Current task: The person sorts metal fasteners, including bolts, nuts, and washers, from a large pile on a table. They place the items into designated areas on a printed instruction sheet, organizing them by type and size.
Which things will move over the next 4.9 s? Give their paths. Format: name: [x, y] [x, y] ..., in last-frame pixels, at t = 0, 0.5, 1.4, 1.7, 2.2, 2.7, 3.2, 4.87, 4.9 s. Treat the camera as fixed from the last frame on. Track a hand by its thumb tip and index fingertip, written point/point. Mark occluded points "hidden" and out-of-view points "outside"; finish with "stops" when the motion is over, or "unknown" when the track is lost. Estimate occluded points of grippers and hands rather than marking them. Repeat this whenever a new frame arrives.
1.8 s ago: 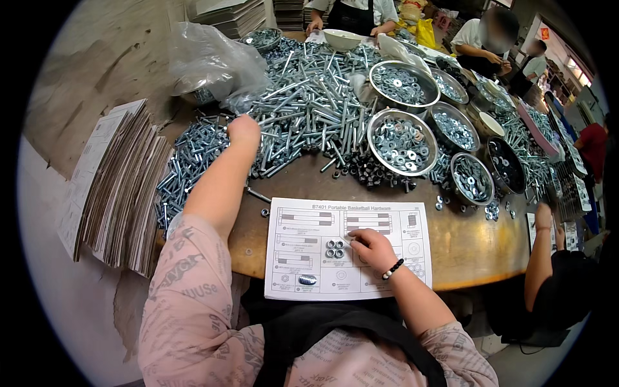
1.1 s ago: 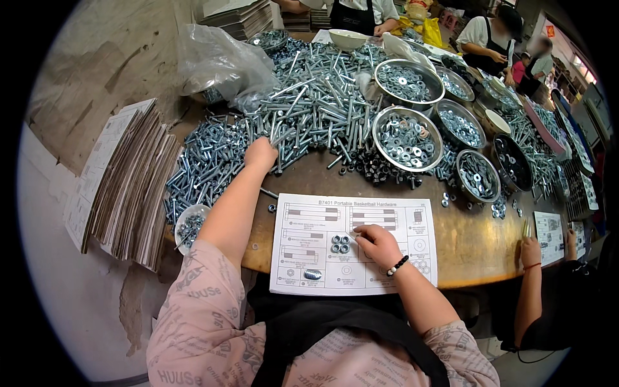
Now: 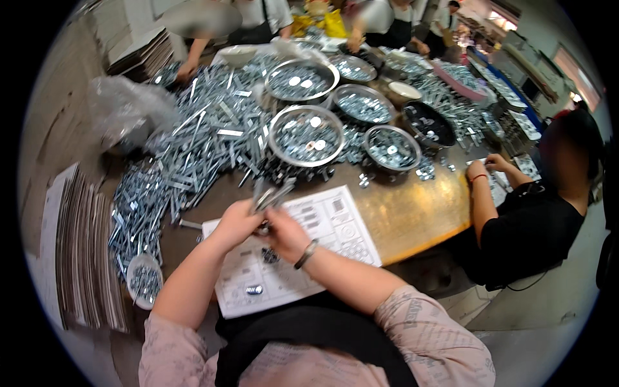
bunch of long silver bolts: [268, 198] [290, 203] [286, 221] [288, 219] [295, 219] [288, 219] [296, 218] stops
left hand: [266, 212]/[268, 213] [268, 215]/[273, 207] [277, 236]/[277, 207] [280, 238]/[277, 208] [286, 238]/[281, 211] [282, 228]/[280, 209] [291, 236]/[285, 213] [292, 234]/[282, 209] [293, 232]/[282, 207]
right hand: [266, 207]/[258, 201] [325, 207]/[323, 201] [310, 217]/[299, 212] [310, 225]/[298, 215] [323, 196]/[317, 189] [304, 233]/[297, 216] [327, 191]/[311, 187] [344, 185]/[348, 184] [343, 191]/[347, 190]

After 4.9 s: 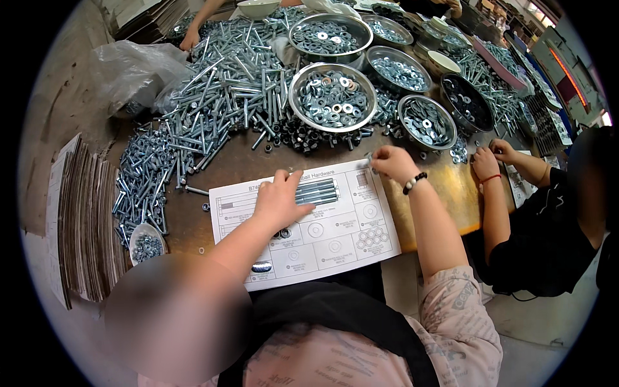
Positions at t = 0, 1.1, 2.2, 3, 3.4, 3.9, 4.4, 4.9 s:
short metal spacer sleeves: [369, 162] [362, 179] stops
pair of black lock nuts: hidden hidden [285, 147] [283, 154] [278, 157] [276, 158] [356, 232] [364, 240]
pair of black lock nuts: hidden hidden [303, 151] [312, 152] [331, 153] [337, 159] [380, 235] [379, 237]
left hand: [309, 205]/[300, 176] [358, 189]/[351, 187] [285, 156]/[285, 143] [285, 161]/[284, 151] [280, 164]/[280, 153] [279, 163]/[277, 155] [354, 239]/[357, 228] [355, 241]/[366, 234]
right hand: [370, 163]/[374, 162] [365, 173]/[363, 168] [306, 160]/[308, 150] [315, 160]/[311, 149] [328, 160]/[327, 150] [334, 166]/[332, 157] [383, 241]/[378, 233] [382, 242]/[378, 231]

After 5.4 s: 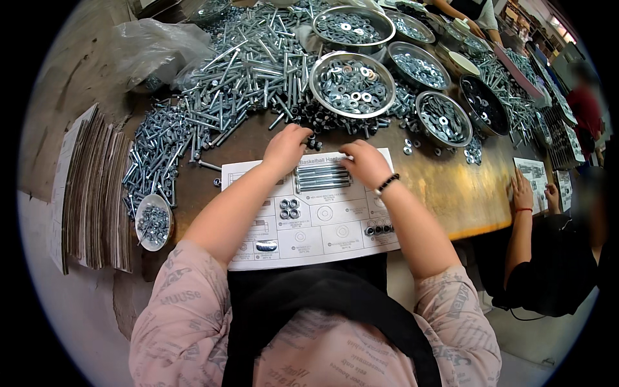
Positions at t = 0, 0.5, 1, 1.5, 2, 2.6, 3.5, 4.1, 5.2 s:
pair of black lock nuts: hidden [295, 127] [295, 134] [298, 137] [287, 139] [373, 211] [372, 223] stops
pair of black lock nuts: hidden [312, 139] [310, 137] [309, 140] [308, 136] [389, 213] [384, 220] stops
stack of silver washers: hidden hidden hidden hidden hidden hidden hidden [349, 101] [297, 206]
left hand: [304, 147]/[309, 135] [292, 145]/[295, 137] [296, 146]/[295, 128] [298, 147]/[298, 134] [287, 145]/[286, 136] [368, 217]/[371, 208] [256, 187]/[261, 177] [218, 212]/[220, 205] [305, 220]/[311, 187]
right hand: [343, 161]/[342, 152] [313, 145]/[312, 138] [313, 149]/[308, 134] [312, 148]/[310, 138] [310, 142]/[310, 133] [392, 217]/[389, 209] [387, 146]/[385, 139] [355, 106]/[346, 100] [309, 201]/[298, 204]

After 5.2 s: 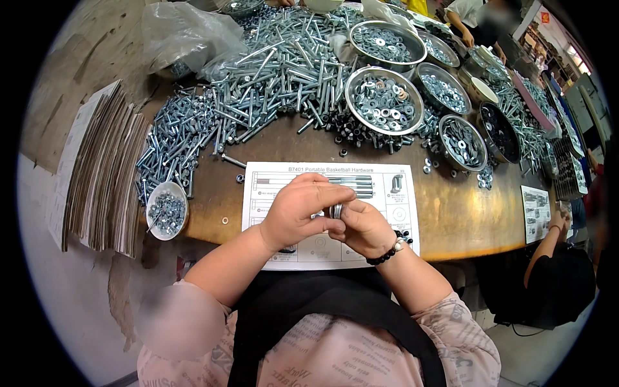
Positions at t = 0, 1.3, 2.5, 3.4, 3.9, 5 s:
stack of silver washers: [335, 211] [362, 240] stops
stack of wide silver washers: hidden hidden [463, 138] [476, 133] [432, 163] [403, 212]
left hand: [338, 225]/[351, 195] [352, 246]/[361, 238] [314, 231]/[319, 218] [309, 231]/[315, 217] [299, 228]/[304, 214] [227, 210]/[224, 196]
right hand: [344, 208]/[332, 209] [435, 193]/[429, 187] [463, 135]/[463, 133] [480, 134]/[475, 129] [433, 167]/[431, 156] [406, 217]/[410, 202]

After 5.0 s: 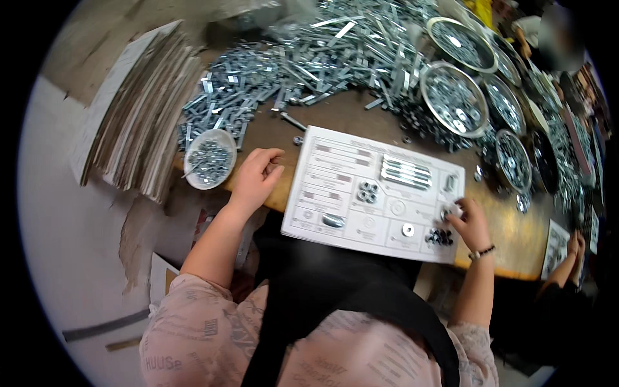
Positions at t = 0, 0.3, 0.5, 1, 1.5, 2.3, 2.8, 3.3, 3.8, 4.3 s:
small silver nut: hidden hidden [223, 148] [294, 185] [308, 212] stops
pair of medium silver bolts: hidden hidden hidden hidden hidden [225, 91] [330, 180] [325, 193] [323, 197] [415, 227]
left hand: [280, 169]/[280, 154] [212, 146]/[210, 141] [224, 149]/[220, 147] [294, 193]/[295, 180] [307, 211]/[308, 196] [234, 104]/[232, 102] [322, 182]/[324, 173] [315, 196]/[319, 182] [310, 201]/[319, 186] [305, 136]/[310, 124]
right hand: [450, 219]/[456, 205] [455, 212]/[459, 200] [444, 207]/[447, 196] [433, 204]/[435, 194] [429, 208]/[432, 199] [426, 207]/[428, 199] [412, 201]/[413, 191] [444, 212]/[447, 203] [457, 222]/[460, 215] [460, 254]/[461, 247]

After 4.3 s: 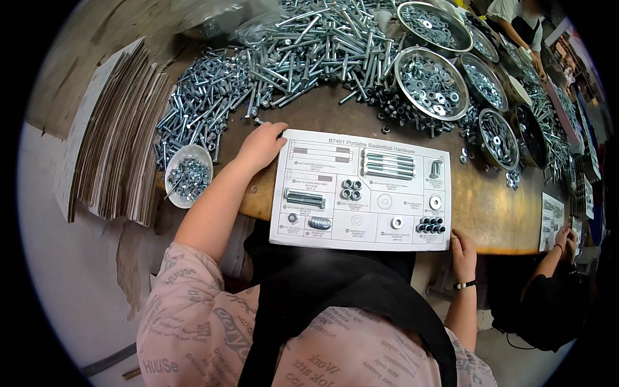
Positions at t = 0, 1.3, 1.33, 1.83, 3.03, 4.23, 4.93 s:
printed hardware instruction sheet: [365, 191] [439, 220] [443, 220] [477, 230] [500, 232] [496, 225] [496, 225]
pair of medium silver bolts: hidden hidden hidden hidden hidden [228, 90] [276, 111]
left hand: [282, 139]/[285, 126] [378, 155]/[386, 144] [383, 157]/[391, 146] [427, 190]/[433, 171] [307, 162]/[313, 144] [228, 98]/[228, 94] [281, 120]/[280, 112]
right hand: [454, 239]/[455, 231] [490, 262]/[491, 255] [492, 262]/[493, 256] [492, 261]/[491, 249] [473, 259]/[474, 249] [380, 167]/[376, 163] [376, 164]/[374, 162]

